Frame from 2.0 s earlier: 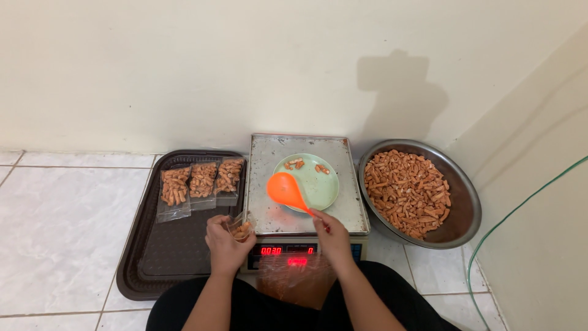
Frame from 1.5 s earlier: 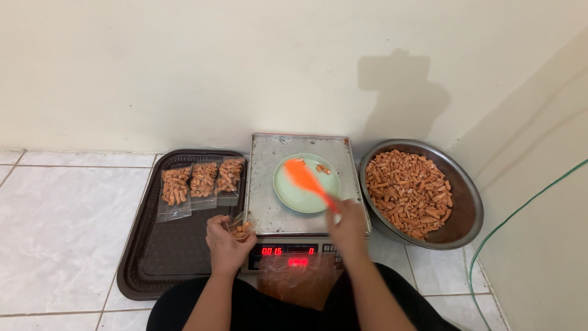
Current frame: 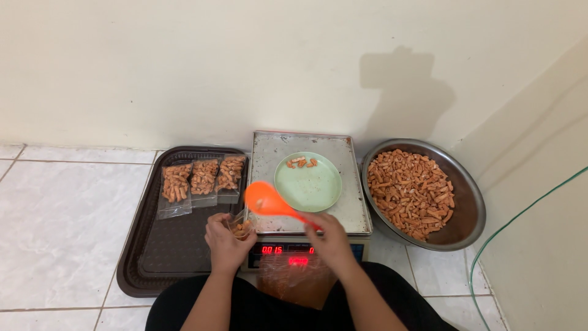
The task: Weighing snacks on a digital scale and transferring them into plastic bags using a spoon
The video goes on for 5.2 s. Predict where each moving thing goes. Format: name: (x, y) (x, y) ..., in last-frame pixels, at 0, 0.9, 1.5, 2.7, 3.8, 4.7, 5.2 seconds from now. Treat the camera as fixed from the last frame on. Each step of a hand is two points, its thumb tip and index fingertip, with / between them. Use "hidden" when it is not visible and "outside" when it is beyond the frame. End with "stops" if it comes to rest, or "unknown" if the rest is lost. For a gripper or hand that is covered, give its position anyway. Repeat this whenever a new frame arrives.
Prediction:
orange plastic spoon: (268, 201) (316, 168) (303, 194) (278, 193) (280, 189) (296, 173) (308, 193)
orange snack stick: (298, 160) (298, 160) (298, 160) (298, 160) (298, 160) (279, 176) (303, 207)
right hand: (308, 225)/(300, 211) (335, 193)/(331, 181) (335, 214)/(324, 207) (298, 222)/(295, 207) (309, 221)/(304, 203) (318, 196)/(314, 186) (337, 216)/(329, 207)

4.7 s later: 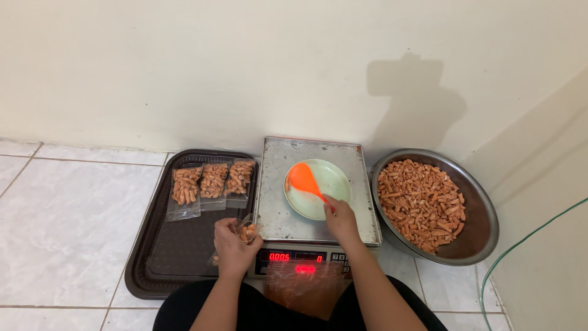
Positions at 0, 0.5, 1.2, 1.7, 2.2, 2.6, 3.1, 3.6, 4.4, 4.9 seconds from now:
orange plastic spoon: (305, 181) (317, 202) (305, 199) (291, 206) (330, 208) (311, 207) (313, 198) (266, 223) (306, 202) (284, 207)
orange snack stick: (288, 183) (312, 216) (317, 217) (317, 217) (317, 217) (311, 208) (304, 197) hidden hidden hidden
right hand: (327, 204)/(322, 195) (346, 225)/(338, 216) (334, 228)/(327, 217) (320, 241)/(316, 219) (356, 232)/(351, 220) (341, 229)/(335, 218) (341, 223)/(333, 215) (301, 250)/(293, 234) (330, 224)/(325, 216) (315, 243)/(309, 226)

